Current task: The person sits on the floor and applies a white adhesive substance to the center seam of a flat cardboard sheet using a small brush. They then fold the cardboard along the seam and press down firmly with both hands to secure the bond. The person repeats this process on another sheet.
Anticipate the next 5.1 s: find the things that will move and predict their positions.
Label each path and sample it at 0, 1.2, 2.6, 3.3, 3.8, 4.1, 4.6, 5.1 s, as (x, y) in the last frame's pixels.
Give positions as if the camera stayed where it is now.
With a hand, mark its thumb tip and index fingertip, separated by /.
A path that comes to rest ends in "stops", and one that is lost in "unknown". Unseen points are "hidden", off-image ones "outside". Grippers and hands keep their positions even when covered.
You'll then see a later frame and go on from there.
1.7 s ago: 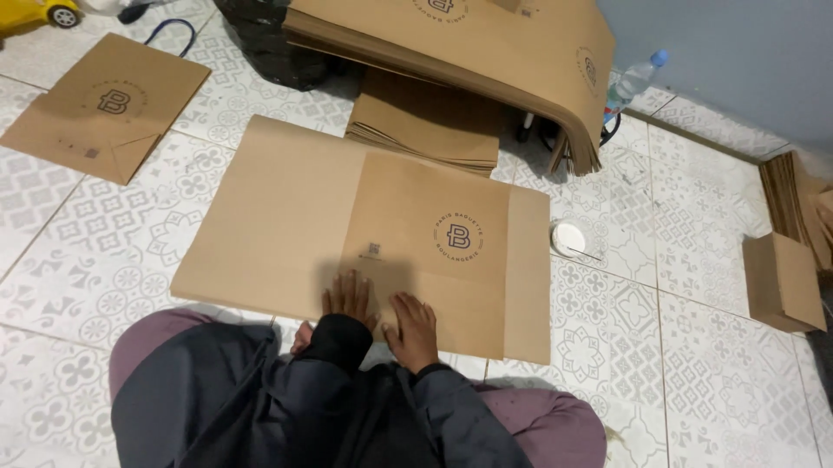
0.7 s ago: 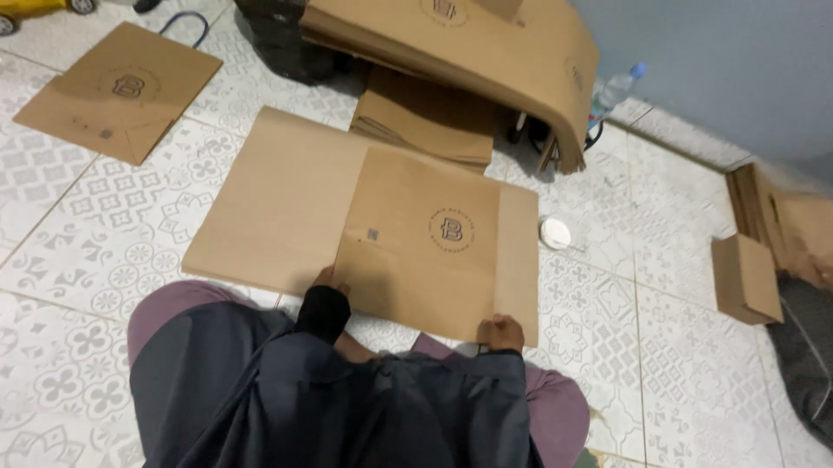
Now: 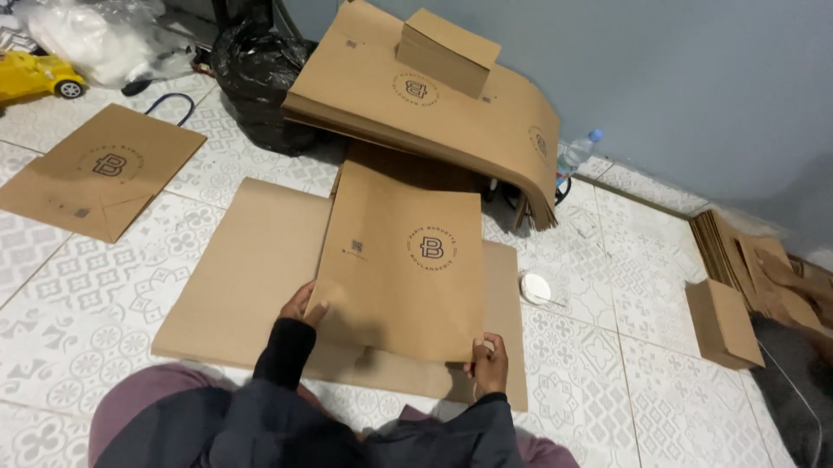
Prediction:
folded brown paper bag sheet with logo: (401, 260) (399, 189) (411, 176) stops
large brown paper sheet with logo: (267, 279) (267, 279) (361, 292) (389, 282) (352, 278) (350, 281) (359, 285) (370, 287)
left hand: (328, 301)/(320, 279) (325, 156)/(324, 168) (374, 380)/(378, 345) (355, 311)/(351, 297) (303, 300)/(296, 282) (311, 295)/(296, 269) (328, 306)/(320, 282) (338, 307)/(330, 284)
right hand: (478, 338)/(479, 337) (457, 231)/(475, 216) (501, 353)/(505, 343) (389, 351)/(397, 330) (400, 303)/(417, 277) (390, 304)/(406, 280) (398, 303)/(413, 282) (406, 306)/(418, 286)

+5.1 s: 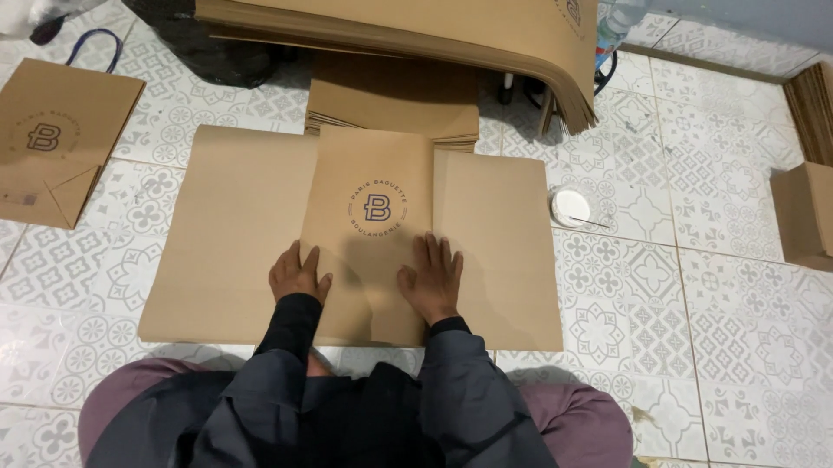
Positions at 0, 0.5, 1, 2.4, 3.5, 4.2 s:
large brown paper sheet with logo: (371, 238) (371, 234) (368, 239) (402, 259) (401, 255) (404, 252)
left hand: (329, 274)/(316, 248) (328, 280)/(319, 256) (329, 281)/(319, 254) (397, 270)/(387, 233) (401, 219)/(390, 182) (399, 218)/(388, 180)
right hand: (402, 268)/(417, 240) (403, 270)/(419, 242) (394, 289)/(418, 251) (445, 207)/(463, 184) (441, 210)/(459, 188) (458, 199)/(468, 184)

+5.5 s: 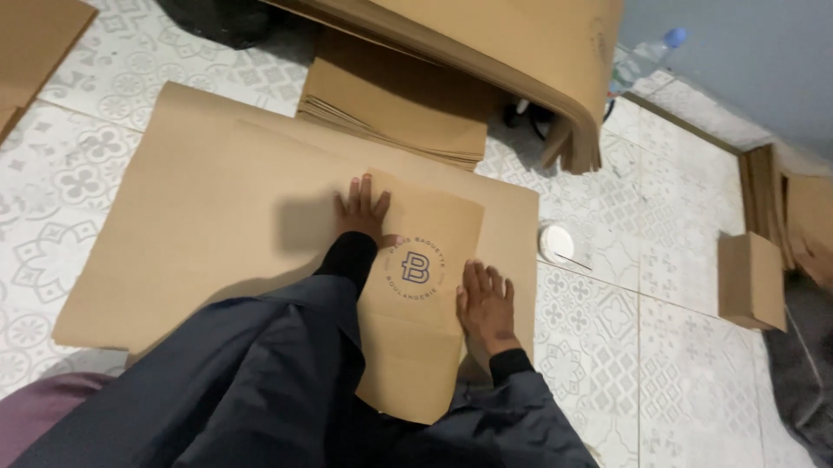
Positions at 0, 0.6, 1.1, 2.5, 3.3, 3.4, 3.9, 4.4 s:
large brown paper sheet with logo: (397, 278) (390, 282) (386, 282) (378, 252) (375, 253) (377, 257) (363, 256) (356, 253)
left hand: (403, 236)/(386, 191) (370, 292)/(366, 247) (368, 298)/(361, 253) (371, 294)/(361, 252) (375, 296)/(362, 251) (375, 295)/(361, 250) (233, 268)/(193, 235) (267, 271)/(240, 241)
right hand: (461, 287)/(469, 263) (459, 299)/(471, 274) (459, 237)/(475, 220) (451, 308)/(466, 281) (456, 395)/(457, 382) (457, 389)/(457, 382) (452, 363)/(464, 364) (499, 358)/(508, 356)

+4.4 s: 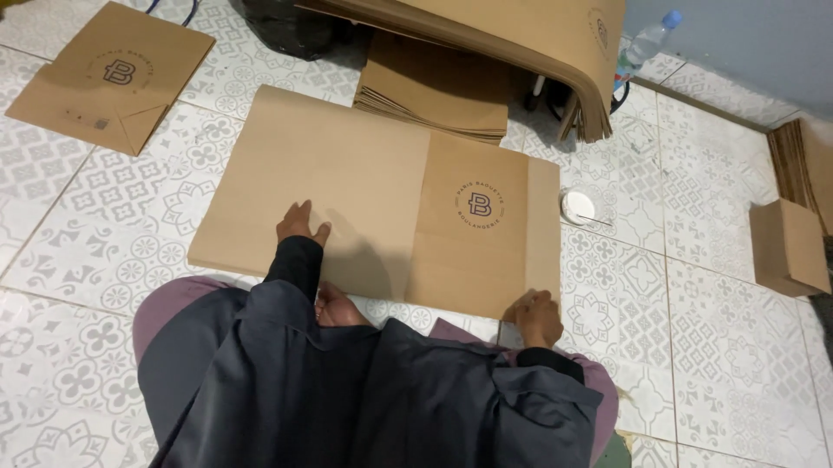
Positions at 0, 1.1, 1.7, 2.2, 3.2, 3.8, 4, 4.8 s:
large brown paper sheet with logo: (397, 208) (428, 215) (425, 210) (430, 210) (437, 211) (448, 217) stops
left hand: (327, 223)/(307, 201) (355, 204)/(353, 209) (346, 191)/(353, 198) (353, 186)/(363, 186) (368, 200)/(376, 191) (407, 236)/(400, 215) (411, 241)/(398, 215) (416, 182)/(405, 147)
right hand: (523, 299)/(532, 300) (377, 283)/(376, 251) (375, 268)/(375, 240) (375, 268)/(376, 242) (375, 270)/(381, 249) (402, 277)/(408, 265) (441, 256)/(432, 244) (423, 240)/(429, 218)

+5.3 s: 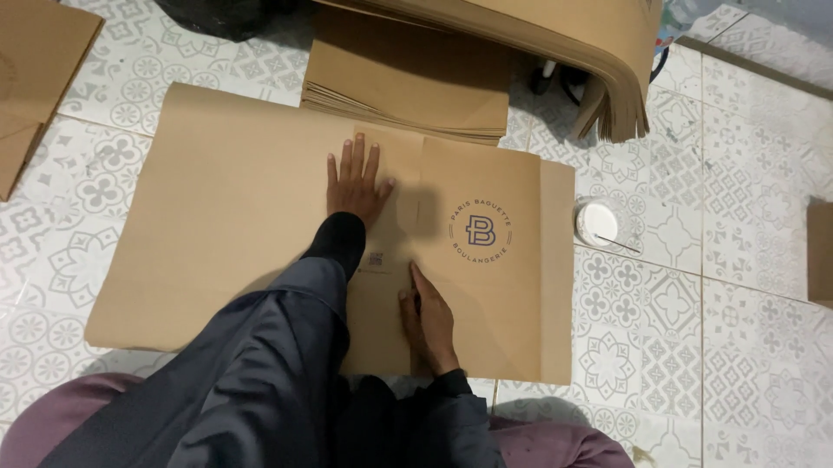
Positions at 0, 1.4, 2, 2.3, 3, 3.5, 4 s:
left hand: (393, 180)/(375, 145) (397, 172)/(378, 138) (419, 190)/(389, 142) (426, 194)/(398, 142) (412, 178)/(399, 141) (414, 187)/(396, 149) (409, 234)/(391, 196)

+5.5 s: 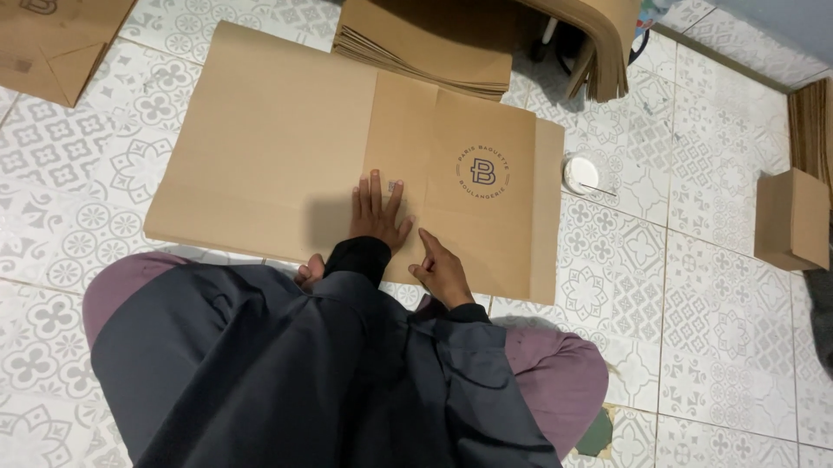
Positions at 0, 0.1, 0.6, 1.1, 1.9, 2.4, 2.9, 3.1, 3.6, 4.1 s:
left hand: (414, 216)/(400, 182) (414, 216)/(400, 182) (411, 221)/(395, 190) (408, 275)/(394, 240) (408, 307)/(390, 275) (410, 312)/(391, 278) (411, 316)/(390, 280) (412, 318)/(390, 282) stops

